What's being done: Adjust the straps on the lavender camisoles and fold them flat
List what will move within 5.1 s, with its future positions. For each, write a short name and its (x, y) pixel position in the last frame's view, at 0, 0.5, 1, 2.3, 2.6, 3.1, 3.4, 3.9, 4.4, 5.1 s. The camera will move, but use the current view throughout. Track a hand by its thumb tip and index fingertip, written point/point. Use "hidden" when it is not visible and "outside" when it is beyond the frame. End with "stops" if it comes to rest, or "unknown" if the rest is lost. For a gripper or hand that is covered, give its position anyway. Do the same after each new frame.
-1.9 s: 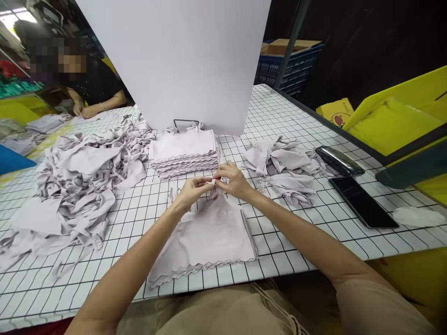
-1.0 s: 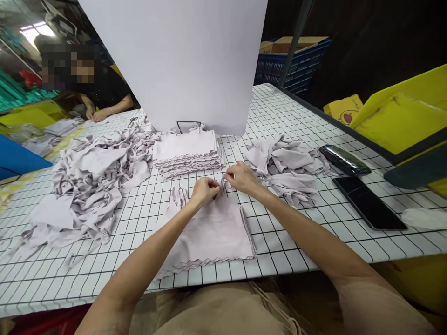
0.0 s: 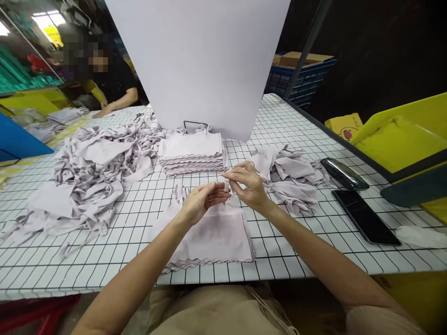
lavender camisole: (210, 234) (207, 234) (206, 235) (201, 237) (200, 237) (200, 238) (200, 238) (200, 238) (201, 234) (205, 237)
left hand: (219, 182)/(224, 186) (225, 199)/(221, 201) (216, 212)/(215, 213) (216, 221)/(213, 224) (216, 221)/(213, 224) (216, 221)/(212, 225) (216, 221)/(213, 224) (216, 221)/(214, 224) (217, 224)/(213, 221) (202, 206)/(200, 198)
right hand: (230, 178)/(220, 177) (223, 195)/(217, 191) (223, 205)/(222, 208) (212, 215)/(213, 220) (212, 215)/(212, 220) (212, 216)/(212, 220) (212, 216)/(212, 220) (216, 215)/(216, 222) (213, 192)/(220, 194) (281, 185)/(279, 182)

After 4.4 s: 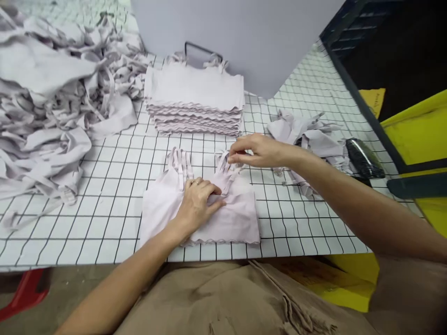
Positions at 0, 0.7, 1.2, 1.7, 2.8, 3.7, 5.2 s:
lavender camisole: hidden (320, 169) (374, 153) (401, 157) (307, 181) hidden (237, 150)
left hand: (223, 201)/(218, 197) (217, 186)/(213, 173) (289, 195)/(273, 183) outside/(366, 150) (349, 103)/(317, 120) unknown
right hand: (227, 164)/(234, 168) (312, 165)/(310, 161) (417, 135)/(391, 138) unknown

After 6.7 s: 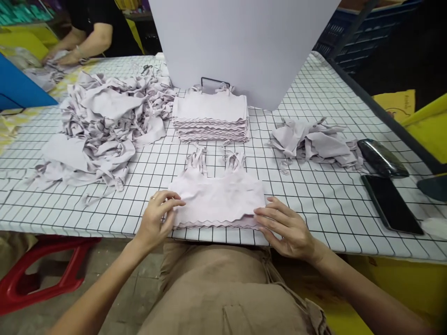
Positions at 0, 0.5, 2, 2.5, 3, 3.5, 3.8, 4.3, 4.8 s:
lavender camisole: (219, 198) (216, 200) (214, 205) (211, 202) (211, 201) (209, 201) (208, 201) (209, 203) (213, 199)
left hand: (173, 209)/(186, 206) (189, 169)/(190, 168) (199, 171)/(206, 172) (199, 186)/(200, 187) (197, 191)/(192, 186) (199, 186)/(197, 189) (198, 186)/(197, 189) (199, 186)/(197, 190) (193, 187)/(190, 188)
right hand: (261, 226)/(253, 222) (224, 165)/(218, 168) (195, 177)/(202, 182) (197, 182)/(192, 171) (199, 175)/(199, 176) (197, 180)/(198, 184) (197, 181)/(197, 185) (201, 183)/(203, 190) (186, 148)/(190, 153)

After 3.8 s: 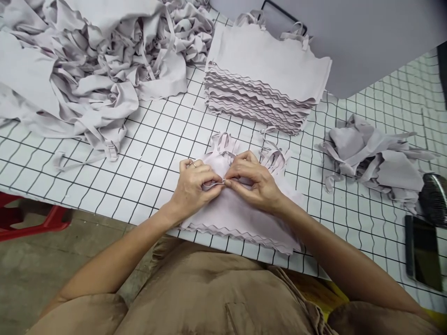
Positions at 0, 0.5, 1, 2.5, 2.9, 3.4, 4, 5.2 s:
lavender camisole: (236, 210) (236, 213) (240, 206) (239, 198) (255, 208) (268, 218) (258, 215) (236, 204)
left hand: (222, 182)/(220, 186) (224, 183)/(220, 188) (215, 181)/(210, 182) (283, 136)/(278, 138) (348, 145)/(346, 151) (358, 165)/(337, 168) (331, 202)/(321, 202) (263, 193)/(259, 195)
right hand: (226, 179)/(226, 184) (231, 182)/(230, 191) (223, 123)/(224, 133) (315, 156)/(305, 160) (370, 151)/(341, 137) (401, 202)/(356, 193) (338, 203)/(344, 177) (273, 189)/(271, 196)

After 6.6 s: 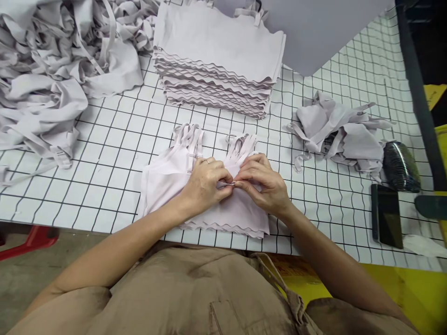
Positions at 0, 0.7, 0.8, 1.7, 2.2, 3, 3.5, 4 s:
lavender camisole: (206, 197) (206, 197) (207, 195) (215, 193) (209, 194) (205, 194) (213, 188) outside
small stack of lavender camisoles: (206, 205) (206, 205) (206, 205) (206, 205) (206, 205) (202, 204) (212, 199) outside
left hand: (230, 183)/(229, 185) (233, 183)/(230, 186) (233, 182)/(231, 185) (232, 189)/(238, 167) (156, 195)/(143, 179) (171, 210)/(157, 200) (166, 185)/(158, 177) unknown
right hand: (235, 181)/(234, 186) (240, 179)/(241, 189) (240, 178)/(242, 185) (256, 130)/(249, 118) (271, 206)/(275, 195) (243, 204)/(252, 204) (251, 201)/(253, 205) outside

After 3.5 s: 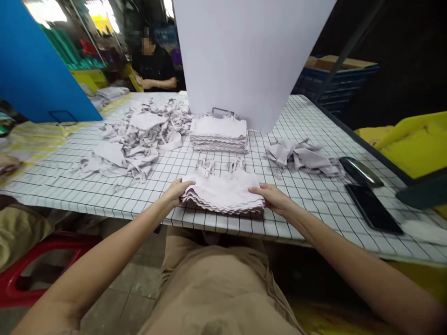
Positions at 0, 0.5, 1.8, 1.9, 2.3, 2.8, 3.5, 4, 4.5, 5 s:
lavender camisole: (223, 189) (228, 98) (228, 117) stops
small stack of lavender camisoles: (223, 196) (228, 104) (222, 128) stops
lavender camisole: hidden hidden (287, 148) (288, 147) (291, 148) (285, 150) (241, 173) (255, 152) (242, 158) (220, 161)
left hand: (197, 183)/(193, 180) (195, 89)/(195, 88) (208, 131)/(208, 124) (212, 134)/(212, 127) (247, 153)/(249, 151) (268, 141)/(269, 131) (228, 182)/(223, 181) (243, 144)/(240, 148) (249, 120)/(243, 126) (234, 117)/(227, 124)
right hand: (247, 191)/(248, 193) (258, 96)/(257, 96) (290, 150)/(291, 150) (294, 148)/(294, 150) (292, 134)/(294, 141) (284, 116)/(278, 129) (258, 156)/(258, 158) (268, 141)/(255, 146) (255, 151)/(255, 151) (245, 172)/(247, 168)

